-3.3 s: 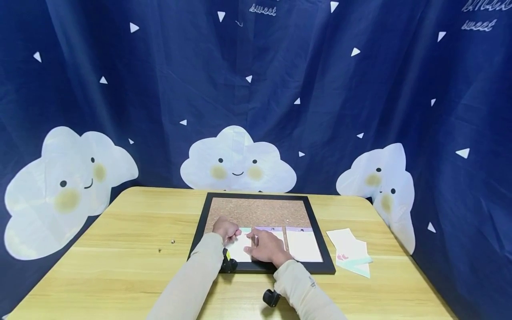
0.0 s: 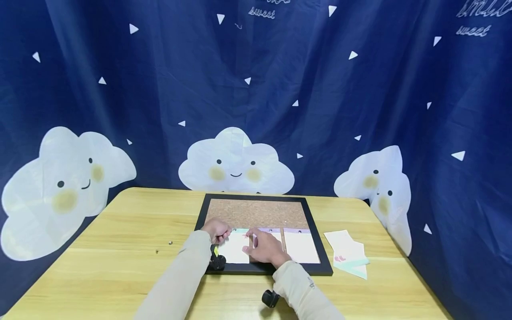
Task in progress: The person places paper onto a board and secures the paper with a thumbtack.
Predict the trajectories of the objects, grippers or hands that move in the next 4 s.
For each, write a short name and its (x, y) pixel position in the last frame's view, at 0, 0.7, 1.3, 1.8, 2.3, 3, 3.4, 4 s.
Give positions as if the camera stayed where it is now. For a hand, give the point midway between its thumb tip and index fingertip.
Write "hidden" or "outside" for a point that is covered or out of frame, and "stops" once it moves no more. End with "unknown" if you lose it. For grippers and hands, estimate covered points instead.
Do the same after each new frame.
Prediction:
left hand: (229, 233) (227, 235) (223, 245) (213, 253) (207, 273) (208, 285) stops
right hand: (243, 244) (242, 245) (247, 248) (259, 241) (288, 238) (336, 242) (353, 249) (357, 255)

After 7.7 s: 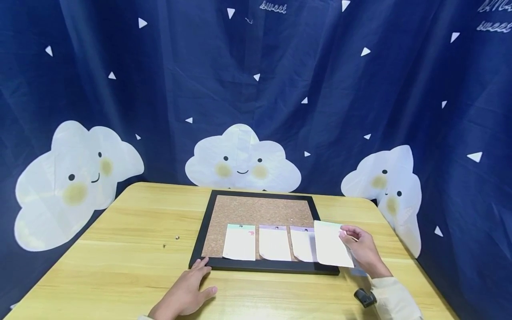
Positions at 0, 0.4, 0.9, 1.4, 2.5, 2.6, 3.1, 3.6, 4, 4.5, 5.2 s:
white note paper with green header: (332, 244) (328, 236) (321, 233) (315, 224) (307, 217) (305, 217) (301, 215) (299, 215) stops
right hand: (341, 231) (337, 231) (330, 231) (325, 230) (316, 226) (315, 227) (312, 225) (310, 223) stops

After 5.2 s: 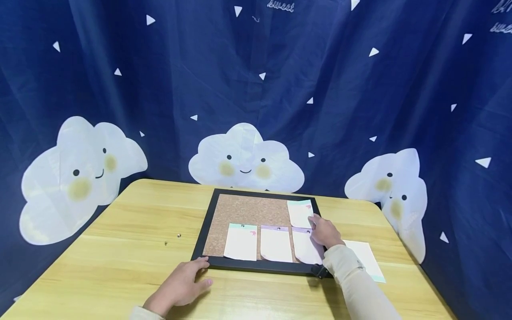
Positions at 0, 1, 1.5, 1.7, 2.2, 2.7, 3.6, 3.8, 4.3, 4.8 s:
small metal thumbtack: (166, 243) hidden hidden hidden hidden hidden hidden hidden (230, 225) (240, 224)
left hand: (209, 275) (181, 242) (173, 241) (171, 244) (171, 243) (186, 240) (213, 232) (219, 229) (227, 229) (238, 226)

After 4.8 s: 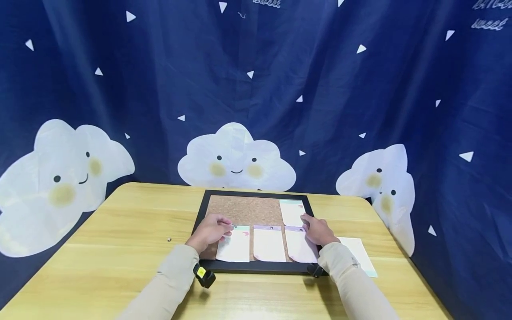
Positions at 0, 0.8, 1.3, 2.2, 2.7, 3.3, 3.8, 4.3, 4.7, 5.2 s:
small metal thumbtack: (232, 225) (253, 223) (259, 223) hidden hidden hidden hidden hidden hidden hidden
left hand: (230, 227) (251, 226) (258, 227) (270, 219) (275, 214) (277, 207) (282, 206) (285, 206) (288, 207) (290, 208)

